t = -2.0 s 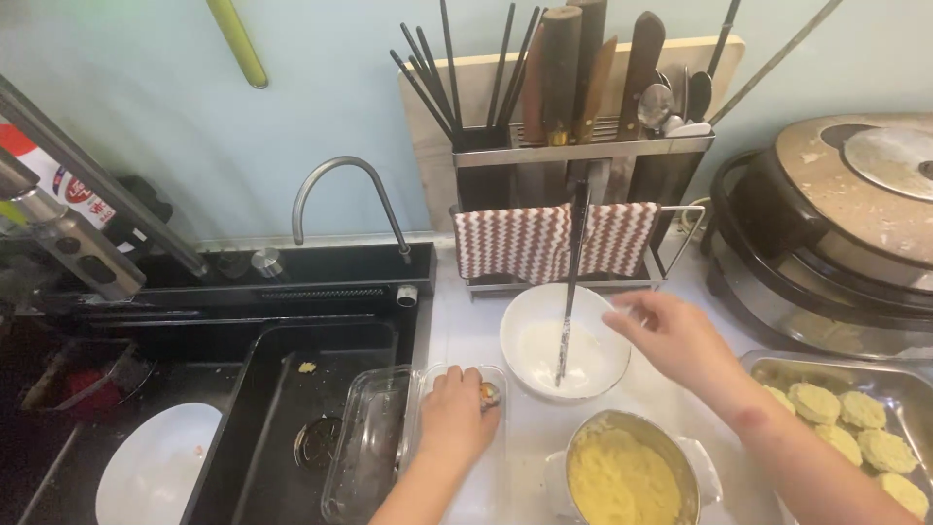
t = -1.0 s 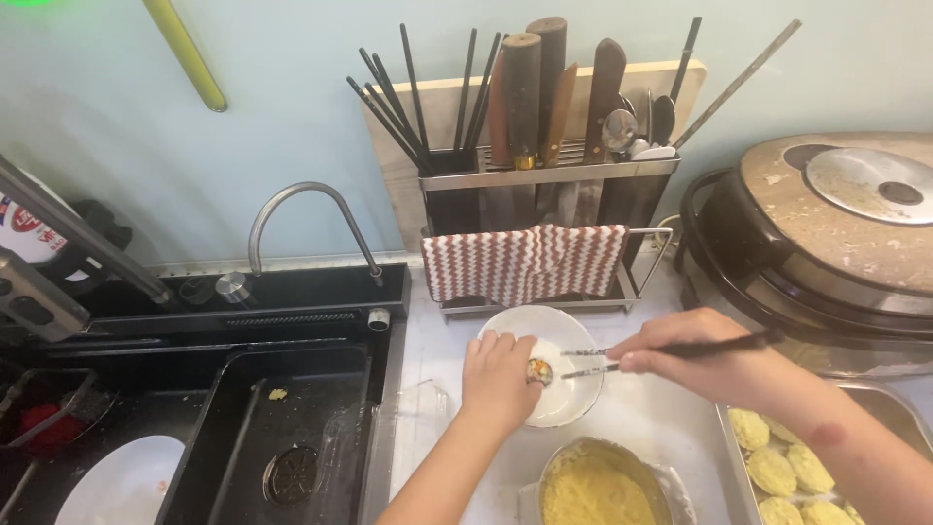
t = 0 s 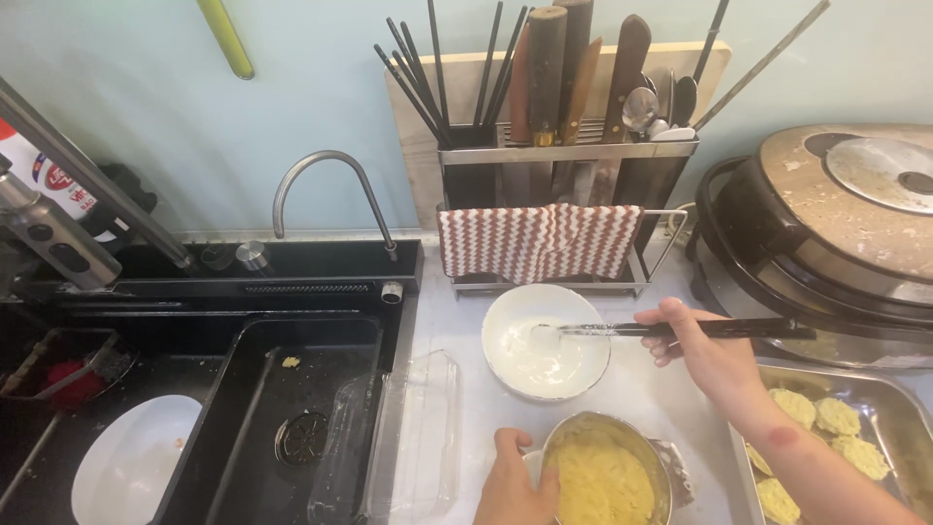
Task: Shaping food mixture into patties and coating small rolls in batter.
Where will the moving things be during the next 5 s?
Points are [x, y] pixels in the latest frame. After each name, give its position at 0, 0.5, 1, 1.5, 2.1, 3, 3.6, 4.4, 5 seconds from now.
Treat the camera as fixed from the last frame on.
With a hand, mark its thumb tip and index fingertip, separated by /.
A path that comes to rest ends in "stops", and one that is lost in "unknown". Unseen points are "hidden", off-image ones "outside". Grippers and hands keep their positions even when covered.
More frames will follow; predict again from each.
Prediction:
small seaweed rice roll: [544, 337] [542, 347] [540, 339] [533, 340] [543, 336] [567, 387] [646, 509] [646, 509] hidden
pair of black chopsticks: [685, 330] [674, 332] [627, 383] [636, 345] [672, 330] [754, 366] [777, 322] [552, 283] [552, 283]
small metal pot of yellow crumbs: [605, 475] [600, 474] [604, 473] [607, 473] [594, 467] [590, 474] [620, 483] stops
left hand: [550, 470]/[519, 439] [548, 467]/[531, 459] [549, 467]/[533, 458] [548, 468]/[534, 461] [542, 468]/[532, 463] [536, 469]/[529, 462] [551, 465]/[548, 456] [566, 473]/[558, 469] [566, 469]/[562, 464]
right hand: [672, 300]/[645, 322] [643, 317]/[628, 323] [589, 403]/[581, 373] [609, 337]/[598, 336] [676, 297]/[646, 321] [753, 325]/[711, 351] [765, 283]/[729, 327] [594, 310]/[601, 313] [595, 509]/[585, 487]

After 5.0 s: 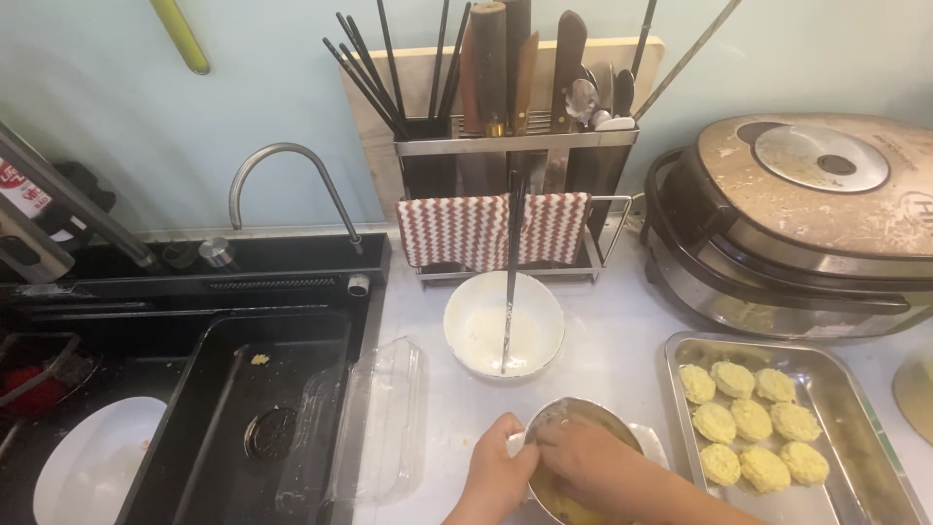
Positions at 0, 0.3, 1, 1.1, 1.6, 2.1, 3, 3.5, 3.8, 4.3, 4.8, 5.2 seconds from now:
small seaweed rice roll: hidden hidden hidden [577, 476] [572, 481] [566, 487] [555, 481] [556, 479] [556, 478] [552, 472] [548, 467] [545, 463]
right hand: [558, 484]/[549, 464] [580, 472]/[556, 448] [602, 490]/[557, 448] [590, 497]/[559, 464] [569, 504]/[540, 459] [582, 516]/[546, 476] [570, 502]/[540, 462] [572, 504]/[537, 468] [573, 509]/[539, 457] [571, 494]/[541, 447] [569, 489]/[536, 448] [563, 482]/[534, 442]

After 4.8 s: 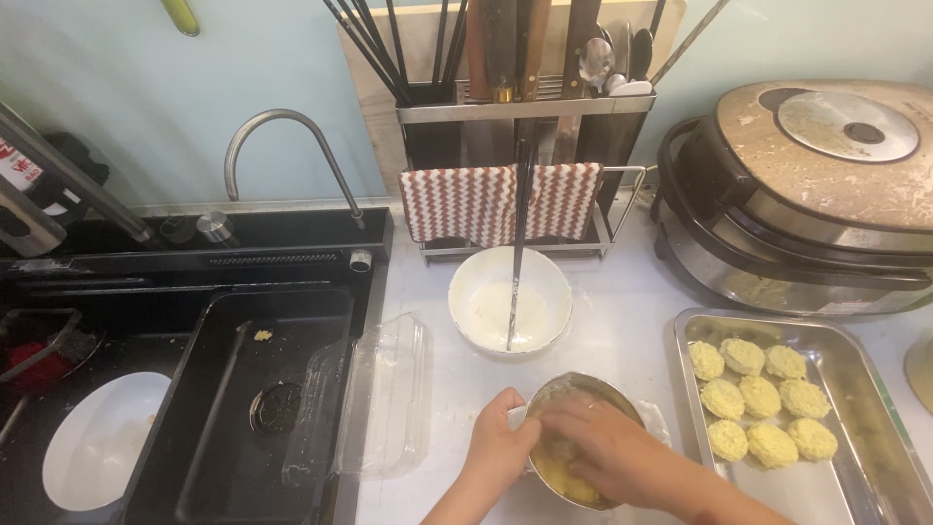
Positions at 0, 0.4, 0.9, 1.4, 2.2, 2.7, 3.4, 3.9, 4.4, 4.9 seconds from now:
small seaweed rice roll: [555, 445] [552, 441] [548, 439] [547, 444] [551, 444] hidden hidden [554, 424] [552, 428] [548, 431]
right hand: [574, 466]/[540, 426] [568, 459]/[539, 419] [574, 470]/[532, 413] [553, 467]/[526, 410] [566, 466]/[541, 429] [584, 448]/[540, 409] [560, 450]/[543, 415] [562, 449]/[531, 395] [554, 460]/[536, 396] [540, 452]/[543, 398]

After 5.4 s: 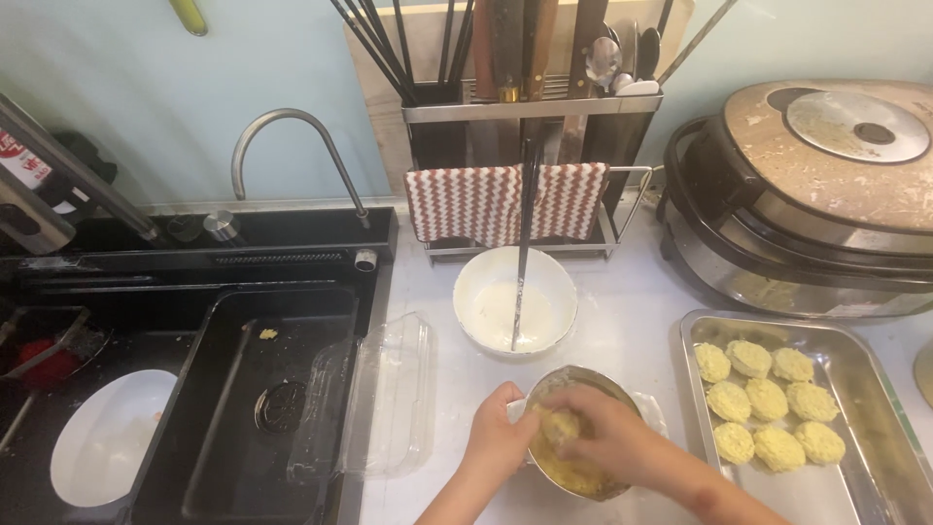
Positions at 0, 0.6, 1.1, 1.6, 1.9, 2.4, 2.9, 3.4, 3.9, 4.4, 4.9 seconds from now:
small seaweed rice roll: [561, 426] [593, 406] [620, 396] [590, 418] [573, 430] [570, 442] [567, 440] [563, 438] stops
left hand: [534, 415]/[530, 412] [565, 443]/[550, 377] [537, 437]/[530, 380] [537, 433]/[533, 383] [541, 430]/[535, 380] [534, 422]/[527, 375] stops
right hand: [567, 454]/[543, 403] [593, 391]/[558, 387] [579, 401]/[576, 393] [577, 454]/[540, 410] [574, 446]/[558, 417] [579, 479]/[547, 437] [584, 467]/[541, 421] [579, 453]/[549, 409] [569, 464]/[546, 402] [585, 416]/[578, 405] [560, 463]/[540, 413]

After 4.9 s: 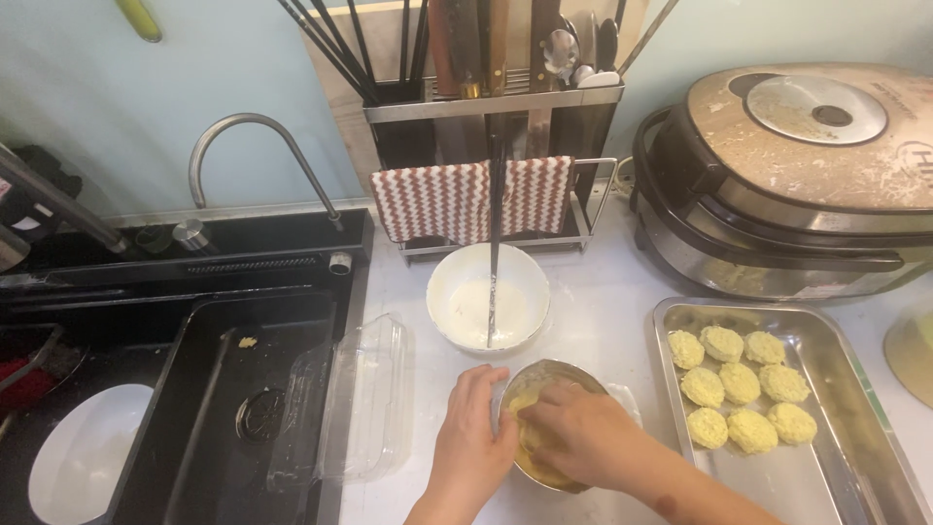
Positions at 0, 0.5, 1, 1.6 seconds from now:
small seaweed rice roll: [538, 436] [538, 430] [799, 472] [812, 458]
left hand: [507, 416]/[501, 374] [511, 411]/[509, 367] [693, 454]/[703, 424] [690, 431]/[663, 365]
right hand: [539, 462]/[519, 412] [544, 455]/[532, 412] [791, 488]/[784, 428] [908, 484]/[909, 475]

